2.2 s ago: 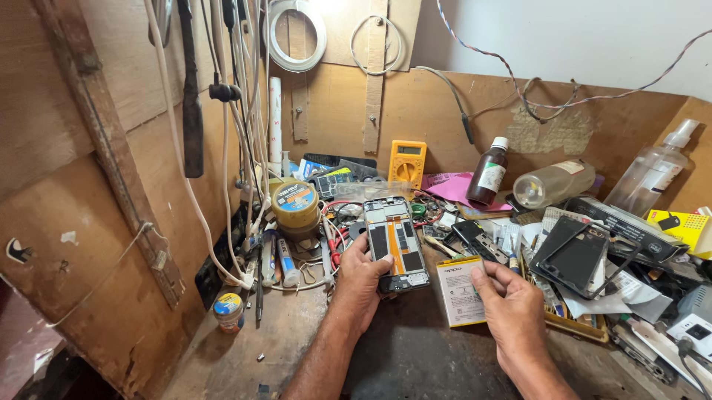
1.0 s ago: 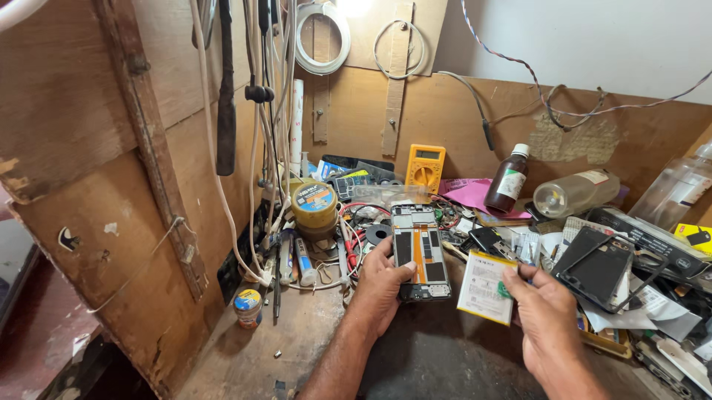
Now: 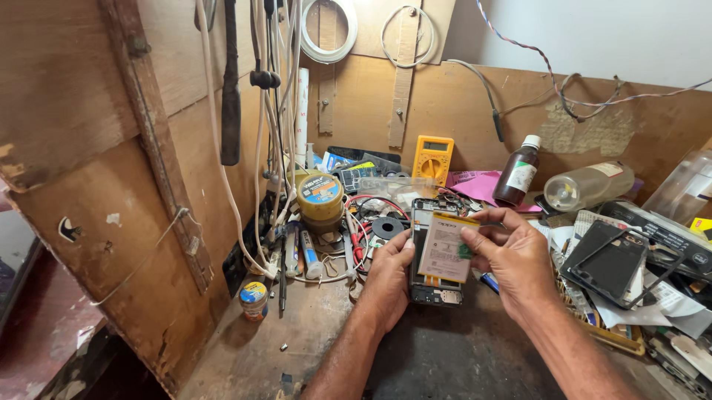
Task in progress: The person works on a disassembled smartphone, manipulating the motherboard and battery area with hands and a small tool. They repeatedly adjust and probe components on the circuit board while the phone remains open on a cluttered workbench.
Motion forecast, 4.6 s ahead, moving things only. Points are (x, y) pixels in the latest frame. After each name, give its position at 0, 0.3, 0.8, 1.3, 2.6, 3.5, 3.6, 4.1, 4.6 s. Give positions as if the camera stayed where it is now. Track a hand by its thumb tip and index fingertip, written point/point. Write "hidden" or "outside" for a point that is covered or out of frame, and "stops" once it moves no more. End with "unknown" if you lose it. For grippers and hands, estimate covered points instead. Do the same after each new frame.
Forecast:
open smartphone frame: (437, 251) (439, 254) (439, 256) (439, 256) (415, 246) (399, 246) (399, 246) (414, 258) (422, 279)
white and yellow phone battery: (447, 248) (442, 254) (441, 261) (440, 262) (415, 248) (400, 248) (400, 248) (414, 263) (423, 280)
phone motherboard with copper shielding: hidden hidden hidden hidden hidden (450, 286) (456, 286) (468, 274) (479, 267)
left hand: (414, 241)/(432, 228) (420, 243)/(434, 230) (422, 243)/(435, 230) (419, 244)/(433, 231) (409, 237)/(407, 223) (394, 235)/(389, 222) (393, 235)/(389, 220) (412, 247)/(402, 221) (422, 261)/(417, 235)
right hand: (465, 233)/(472, 220) (457, 236)/(464, 224) (453, 248)/(460, 236) (450, 251)/(469, 237) (469, 250)/(465, 250) (437, 297)/(444, 264) (438, 293)/(445, 264) (476, 273)/(478, 261) (490, 270)/(494, 258)

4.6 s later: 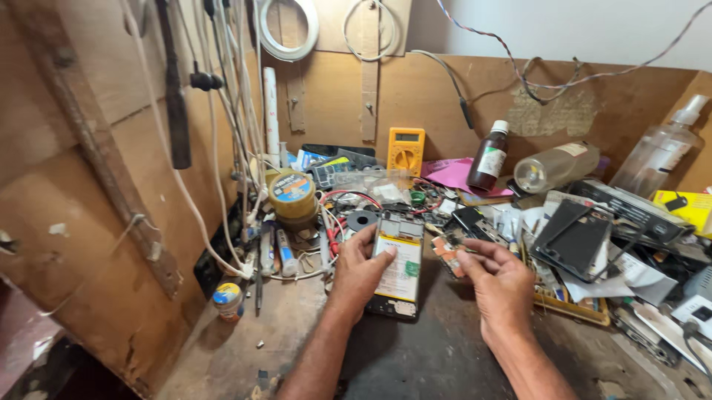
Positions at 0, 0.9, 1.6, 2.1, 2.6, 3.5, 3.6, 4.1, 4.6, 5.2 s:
phone motherboard with copper shielding: (451, 252) (413, 212) (410, 217) (418, 202) (450, 210) (411, 218) (411, 219) (460, 178) (453, 267) (453, 267)
right hand: (460, 254)/(464, 243) (429, 213)/(423, 201) (424, 217)/(421, 208) (435, 202)/(433, 192) (463, 212)/(467, 202) (430, 214)/(424, 207) (430, 215)/(424, 211) (479, 186)/(481, 179) (466, 241)/(467, 236) (438, 234)/(436, 228)

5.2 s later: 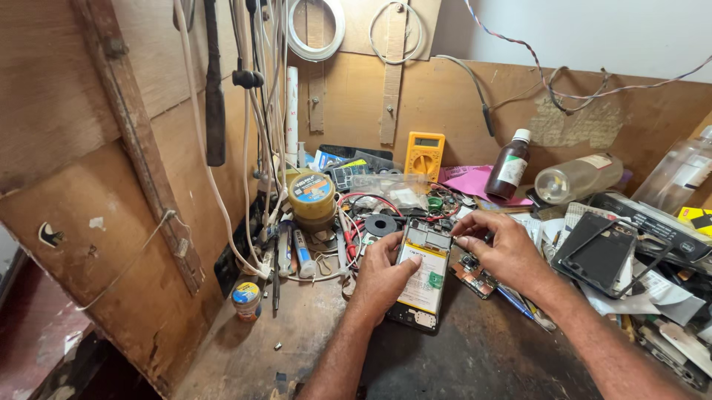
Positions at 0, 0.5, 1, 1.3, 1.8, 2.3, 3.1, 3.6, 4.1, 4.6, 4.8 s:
phone motherboard with copper shielding: (474, 277) (474, 277) (474, 277) (474, 277) (474, 277) (475, 275) (434, 215) (432, 219) (433, 230) stops
right hand: (459, 242)/(457, 235) (464, 254)/(465, 256) (464, 242)/(458, 231) (455, 245)/(459, 242) (480, 251)/(484, 247) (469, 282)/(480, 264) (441, 219)/(436, 210) (442, 218)/(439, 208) (443, 227)/(441, 217) stops

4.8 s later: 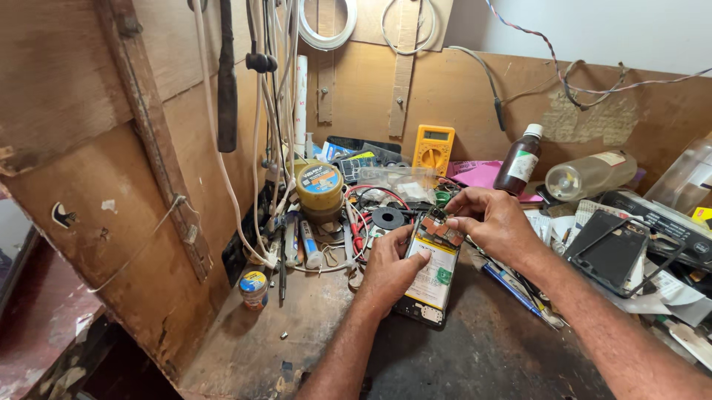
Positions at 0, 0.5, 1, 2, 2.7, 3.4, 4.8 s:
left hand: (429, 256)/(428, 234) (428, 257)/(427, 232) (428, 256)/(431, 233) (429, 255)/(431, 232) (426, 252)/(420, 235) (422, 230)/(413, 214) (426, 234)/(421, 219)
right hand: (450, 223)/(449, 213) (448, 226)/(444, 217) (448, 226)/(444, 217) (447, 230)/(445, 218) (479, 232)/(481, 229) (448, 255)/(457, 234) (453, 228)/(451, 233)

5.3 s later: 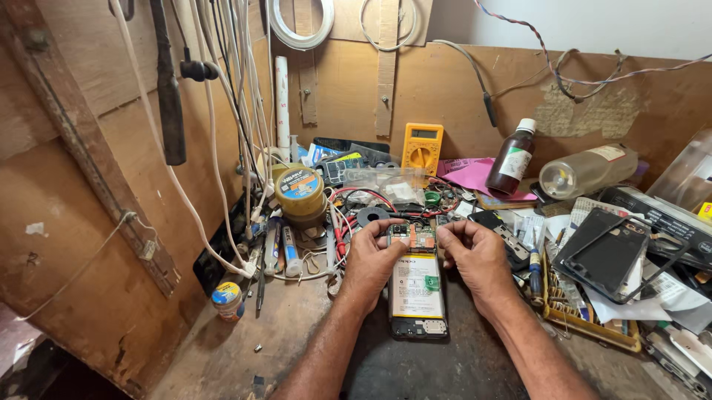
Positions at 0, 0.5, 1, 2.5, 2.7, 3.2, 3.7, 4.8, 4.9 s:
left hand: (407, 241)/(404, 222) (408, 242)/(404, 224) (409, 243)/(405, 224) (401, 227)/(412, 233) (411, 237)/(412, 232) (410, 239)/(414, 230) (403, 237)/(406, 224) (394, 232)/(404, 223) (401, 236)/(403, 222)
right hand: (440, 231)/(438, 236) (436, 232)/(435, 236) (436, 231)/(437, 225) (429, 242)/(429, 236) (442, 233)/(431, 239) (438, 235)/(431, 241) (447, 236)/(442, 240) (442, 244)/(438, 244) (441, 246)/(436, 245)

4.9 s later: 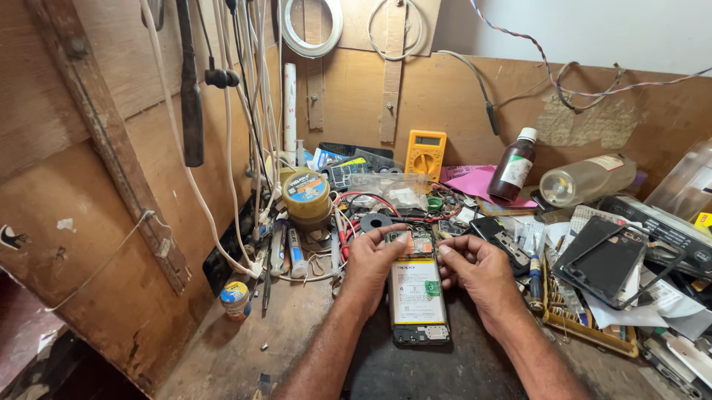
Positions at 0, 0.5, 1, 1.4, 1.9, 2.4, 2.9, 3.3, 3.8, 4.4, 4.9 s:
open smartphone frame: (417, 284) (416, 286) (417, 288) (419, 289) (420, 291) (421, 291) (429, 299) (430, 300) (429, 302) (427, 300) (431, 296)
white and yellow phone battery: (417, 291) (416, 292) (417, 294) (419, 295) (420, 297) (421, 298) (429, 304) (430, 306) (429, 308) (427, 307) (431, 301)
phone motherboard with copper shielding: (412, 241) (410, 242) (410, 243) (413, 244) (413, 246) (414, 247) (428, 252) (428, 253) (429, 255) (425, 254) (434, 250)
left hand: (405, 240)/(407, 227) (410, 246)/(408, 227) (412, 246)/(412, 228) (414, 247)/(412, 231) (399, 232)/(412, 240) (402, 230)/(419, 242) (424, 260)/(431, 244) (427, 259)/(434, 246) (426, 261)/(432, 245) (407, 240)/(422, 250) (427, 256)/(429, 249)
right hand: (444, 250)/(439, 249) (441, 252)/(437, 251) (432, 244)/(431, 244) (426, 244)/(430, 247) (426, 245)/(429, 247) (426, 239)/(426, 242) (426, 241)/(427, 244) (424, 238)/(427, 248) (426, 240)/(426, 249) (437, 243)/(434, 247) (446, 241)/(442, 241)

